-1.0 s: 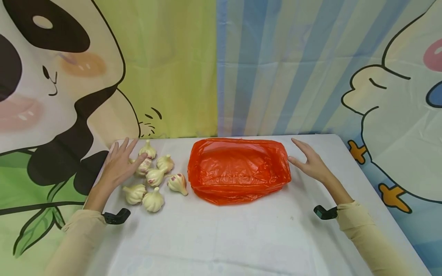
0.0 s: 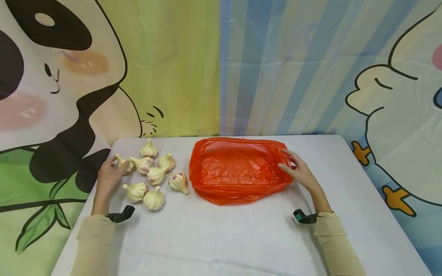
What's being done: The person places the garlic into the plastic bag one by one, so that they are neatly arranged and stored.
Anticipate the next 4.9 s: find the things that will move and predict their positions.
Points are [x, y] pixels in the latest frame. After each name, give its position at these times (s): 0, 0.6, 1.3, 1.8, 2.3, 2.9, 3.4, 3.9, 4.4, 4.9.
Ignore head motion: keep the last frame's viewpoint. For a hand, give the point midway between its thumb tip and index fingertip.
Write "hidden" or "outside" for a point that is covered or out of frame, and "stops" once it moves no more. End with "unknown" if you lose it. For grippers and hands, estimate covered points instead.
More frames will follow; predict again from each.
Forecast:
white garlic bulb: [126, 165] [124, 156] [172, 150] [206, 154] [216, 157] [220, 158] stops
left hand: [117, 158] [116, 151] [166, 148] [202, 152] [213, 153] [215, 153] [206, 157] [180, 167] [154, 148] [149, 142]

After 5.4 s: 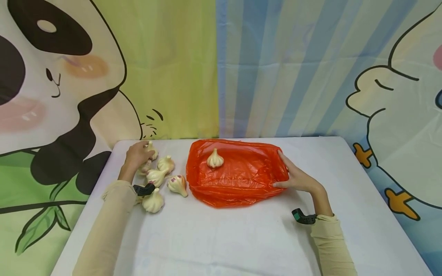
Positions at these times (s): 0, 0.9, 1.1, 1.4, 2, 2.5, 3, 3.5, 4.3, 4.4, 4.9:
white garlic bulb: [151, 152] [178, 143] [187, 148] [203, 153] [238, 158] [241, 158] [239, 159] stops
left hand: [147, 146] [173, 139] [183, 143] [201, 148] [238, 151] [241, 153] [239, 155] [224, 155] [122, 187] [125, 188] [127, 187]

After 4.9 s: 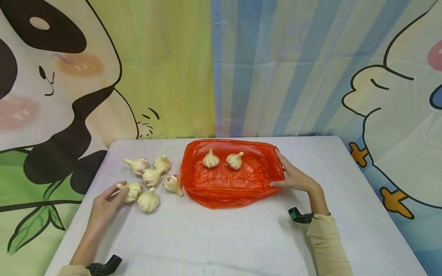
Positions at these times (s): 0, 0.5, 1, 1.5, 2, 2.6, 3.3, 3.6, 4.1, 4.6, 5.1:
white garlic bulb: [132, 192] [129, 183] [145, 180] [171, 179] [202, 171] [231, 168] [257, 165] [253, 165] [248, 163] [242, 159] [238, 162]
left hand: [123, 186] [121, 180] [137, 176] [166, 173] [200, 167] [232, 162] [260, 163] [255, 162] [250, 159] [241, 158] [235, 159]

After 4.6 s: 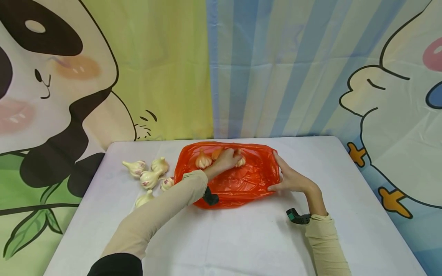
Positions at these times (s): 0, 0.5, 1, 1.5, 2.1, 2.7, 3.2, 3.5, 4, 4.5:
purple-streaked garlic bulb: [137, 169] [137, 169] [137, 169] [137, 169] [137, 169] [141, 166] [133, 159] [133, 152] [166, 152] [201, 164]
left hand: [239, 159] [233, 160] [173, 160] [121, 160] [122, 162] [135, 161] [127, 153] [128, 146] [163, 148] [200, 161]

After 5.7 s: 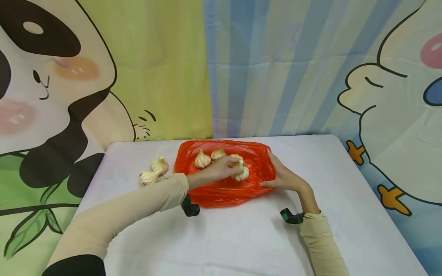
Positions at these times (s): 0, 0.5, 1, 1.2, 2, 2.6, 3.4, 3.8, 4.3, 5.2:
purple-streaked garlic bulb: [240, 172] [249, 164] [253, 159] stops
left hand: [243, 169] [252, 160] [256, 153] [255, 154] [238, 162] [166, 170] [142, 185] [142, 191] [145, 199] [150, 198]

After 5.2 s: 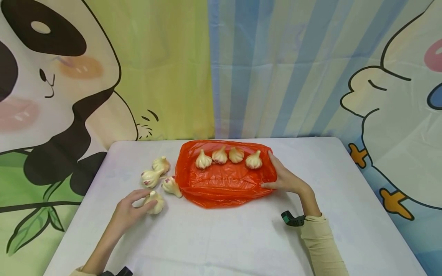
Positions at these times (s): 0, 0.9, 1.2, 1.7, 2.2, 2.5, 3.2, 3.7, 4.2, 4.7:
white garlic bulb: [154, 203] [177, 193] [184, 181] [198, 170] [202, 166] [202, 168] [201, 177] stops
left hand: [152, 197] [171, 189] [179, 178] [195, 164] [199, 160] [199, 162] [199, 171] [193, 170] [155, 170] [148, 177]

